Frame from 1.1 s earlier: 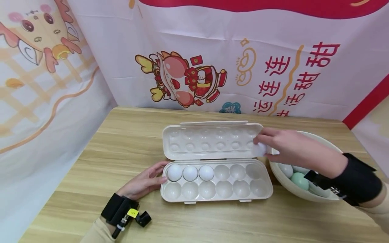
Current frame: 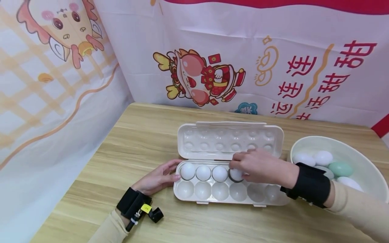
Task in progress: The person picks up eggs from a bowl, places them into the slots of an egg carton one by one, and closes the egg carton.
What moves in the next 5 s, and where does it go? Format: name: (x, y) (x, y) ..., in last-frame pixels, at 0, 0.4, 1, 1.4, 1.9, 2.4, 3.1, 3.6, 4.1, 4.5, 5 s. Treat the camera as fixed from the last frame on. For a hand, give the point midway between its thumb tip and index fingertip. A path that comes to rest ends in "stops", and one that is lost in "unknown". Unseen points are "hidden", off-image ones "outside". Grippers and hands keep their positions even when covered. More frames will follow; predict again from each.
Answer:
right hand: (233, 173) (232, 174) (235, 172) (252, 170) (271, 168) (283, 166) (302, 162) (303, 161) (295, 160) (294, 161) (296, 162)

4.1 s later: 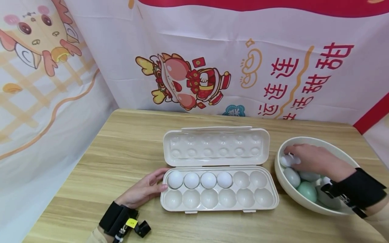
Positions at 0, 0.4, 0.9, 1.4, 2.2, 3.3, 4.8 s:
white egg: (289, 160) (290, 160) (290, 160) (290, 157) (282, 161) (247, 174) (243, 179)
right hand: (282, 161) (281, 162) (283, 164) (283, 162) (276, 166) (241, 176) (239, 181)

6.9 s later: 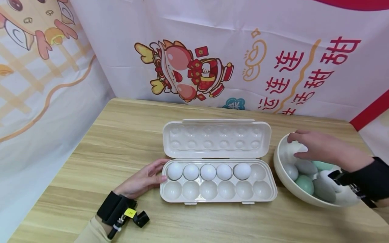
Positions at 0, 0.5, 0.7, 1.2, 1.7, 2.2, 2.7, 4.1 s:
white egg: (302, 151) (302, 151) (305, 152) (303, 153) (302, 153) (304, 149) (298, 144) (267, 154)
right hand: (285, 152) (296, 153) (298, 153) (296, 155) (295, 155) (295, 153) (291, 149) (263, 157)

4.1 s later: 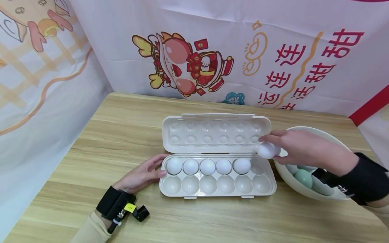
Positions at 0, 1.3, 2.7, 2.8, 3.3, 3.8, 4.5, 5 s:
white egg: (268, 149) (258, 164) stops
right hand: (264, 153) (253, 166) (254, 165) (256, 164) (269, 157) (284, 158) (303, 160) (313, 167)

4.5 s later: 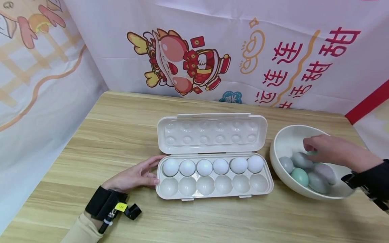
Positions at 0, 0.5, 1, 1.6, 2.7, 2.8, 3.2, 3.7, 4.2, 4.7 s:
white egg: (325, 173) (325, 173) (325, 173) (325, 174) (320, 165) (319, 164) (313, 162) (293, 164) (272, 167) (262, 176)
right hand: (299, 159) (309, 166) (309, 170) (313, 173) (309, 171) (307, 170) (303, 169) (284, 168) (266, 171) (256, 177)

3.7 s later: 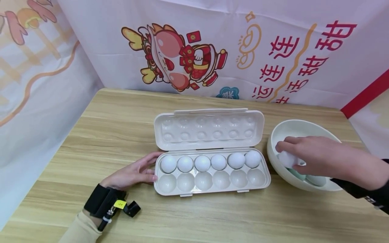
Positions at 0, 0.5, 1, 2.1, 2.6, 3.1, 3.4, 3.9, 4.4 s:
white egg: (290, 159) (269, 163) (259, 171) (255, 177) stops
right hand: (281, 163) (263, 167) (253, 173) (251, 177) (257, 163) (279, 148) (287, 144) (287, 149) (285, 154)

